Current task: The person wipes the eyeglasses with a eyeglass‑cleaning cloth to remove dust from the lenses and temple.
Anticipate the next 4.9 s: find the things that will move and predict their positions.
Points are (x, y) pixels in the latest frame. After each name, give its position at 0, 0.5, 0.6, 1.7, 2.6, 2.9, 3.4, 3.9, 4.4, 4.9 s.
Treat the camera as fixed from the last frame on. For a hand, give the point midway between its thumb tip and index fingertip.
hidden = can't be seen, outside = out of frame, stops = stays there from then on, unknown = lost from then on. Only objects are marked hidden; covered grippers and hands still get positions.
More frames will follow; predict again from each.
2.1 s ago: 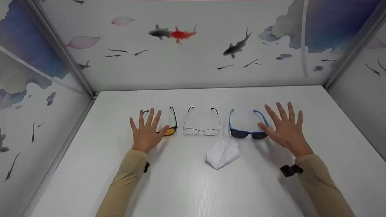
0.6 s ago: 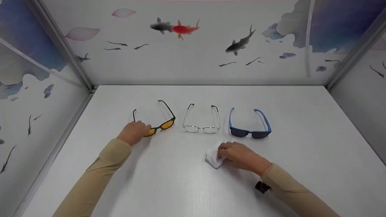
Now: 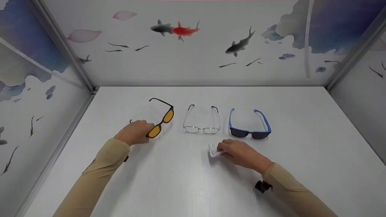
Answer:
black glasses with yellow lenses: (161, 122) (177, 121) (180, 120) (211, 123) (213, 119) (213, 118) (212, 119) (216, 121) (221, 120) (224, 121)
white cleaning cloth: (214, 151) (215, 139) (213, 137) (207, 118) (209, 124) (215, 125) (214, 128) (215, 132) (223, 143) (225, 146)
left hand: (153, 137) (172, 139) (175, 139) (204, 146) (209, 140) (207, 141) (206, 139) (208, 139) (214, 138) (217, 139)
right hand: (223, 154) (220, 145) (219, 142) (208, 128) (209, 132) (214, 133) (215, 136) (216, 137) (219, 135) (223, 138)

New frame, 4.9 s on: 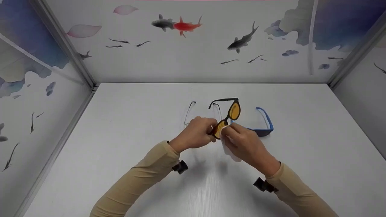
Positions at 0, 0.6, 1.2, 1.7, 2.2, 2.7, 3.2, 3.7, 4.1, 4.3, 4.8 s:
black glasses with yellow lenses: (227, 119) (227, 117) (233, 127) (231, 129) (228, 124) (228, 124) (231, 125) (232, 124) (229, 122) (225, 115) (230, 114)
white cleaning cloth: (227, 143) (231, 136) (247, 118) (250, 114) (246, 132) (241, 137) (241, 139) (244, 134) (246, 122) (241, 132) (231, 142)
left hand: (219, 137) (220, 137) (222, 143) (218, 146) (217, 142) (216, 143) (219, 143) (221, 142) (218, 141) (217, 137) (223, 134)
right hand: (225, 135) (231, 133) (247, 114) (248, 119) (244, 121) (241, 127) (239, 125) (238, 124) (246, 124) (242, 133) (235, 134)

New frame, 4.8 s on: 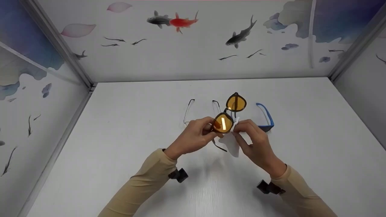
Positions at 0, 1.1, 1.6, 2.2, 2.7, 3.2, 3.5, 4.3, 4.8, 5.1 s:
black glasses with yellow lenses: (229, 112) (232, 117) (234, 121) (234, 122) (233, 124) (235, 124) (239, 127) (240, 127) (241, 122) (242, 126)
white cleaning cloth: (232, 140) (226, 126) (218, 128) (224, 140) (224, 130) (226, 129) (233, 125) (253, 121) (247, 124) (256, 110)
left hand: (223, 132) (221, 138) (222, 144) (221, 140) (224, 141) (229, 142) (232, 145) (230, 146) (231, 143) (233, 145)
right hand: (235, 132) (226, 127) (220, 133) (223, 134) (224, 135) (227, 137) (230, 131) (256, 124) (251, 123) (252, 116)

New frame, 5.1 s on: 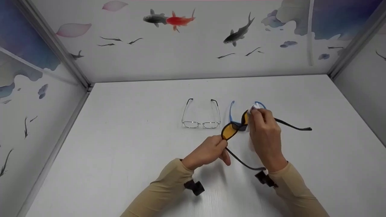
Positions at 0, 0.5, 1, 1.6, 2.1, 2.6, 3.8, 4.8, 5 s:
black glasses with yellow lenses: (241, 125) (237, 123) (235, 123) (234, 119) (237, 120) (238, 122) (210, 105) (215, 110) (212, 108)
white cleaning cloth: (254, 109) (250, 111) (246, 121) (239, 135) (234, 140) (226, 145) (228, 165) (211, 143) (216, 148)
left hand: (231, 145) (228, 145) (226, 145) (223, 138) (226, 139) (227, 141) (202, 123) (212, 134) (209, 134)
right hand: (250, 115) (249, 115) (249, 116) (240, 128) (236, 136) (228, 146) (234, 161) (215, 140) (220, 142)

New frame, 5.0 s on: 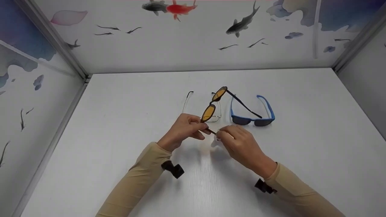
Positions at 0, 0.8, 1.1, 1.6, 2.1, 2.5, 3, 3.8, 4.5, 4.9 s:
black glasses with yellow lenses: (213, 102) (204, 100) (201, 101) (200, 101) (209, 109) (215, 116) (216, 116) (199, 100) (200, 101) (207, 106)
white cleaning cloth: (217, 142) (249, 137) (257, 135) (253, 137) (242, 128) (240, 115) (242, 116) (238, 140) (235, 139) (237, 133)
left hand: (210, 128) (195, 120) (190, 119) (188, 119) (196, 126) (201, 133) (202, 132) (186, 115) (188, 117) (194, 125)
right hand: (221, 137) (259, 136) (268, 130) (263, 130) (249, 122) (246, 111) (248, 111) (244, 136) (244, 132) (245, 122)

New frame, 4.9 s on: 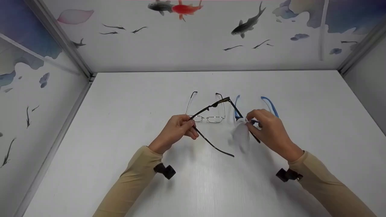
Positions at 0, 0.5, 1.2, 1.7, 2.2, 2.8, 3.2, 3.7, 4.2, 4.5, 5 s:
black glasses with yellow lenses: (211, 106) (220, 117) (207, 106) (173, 90) (137, 80) (156, 87) (163, 105) (162, 115) stops
white cleaning cloth: (241, 134) (239, 129) (238, 143) (249, 139) (259, 128) (261, 121) (260, 124) (258, 128) (255, 126) (256, 128) (255, 130)
left hand: (198, 125) (203, 133) (194, 123) (165, 109) (136, 99) (146, 103) (150, 114) (148, 119) (155, 113) (176, 113) (188, 116)
right hand: (249, 123) (246, 118) (248, 134) (262, 132) (273, 121) (275, 113) (273, 116) (271, 118) (269, 119) (269, 120) (269, 122)

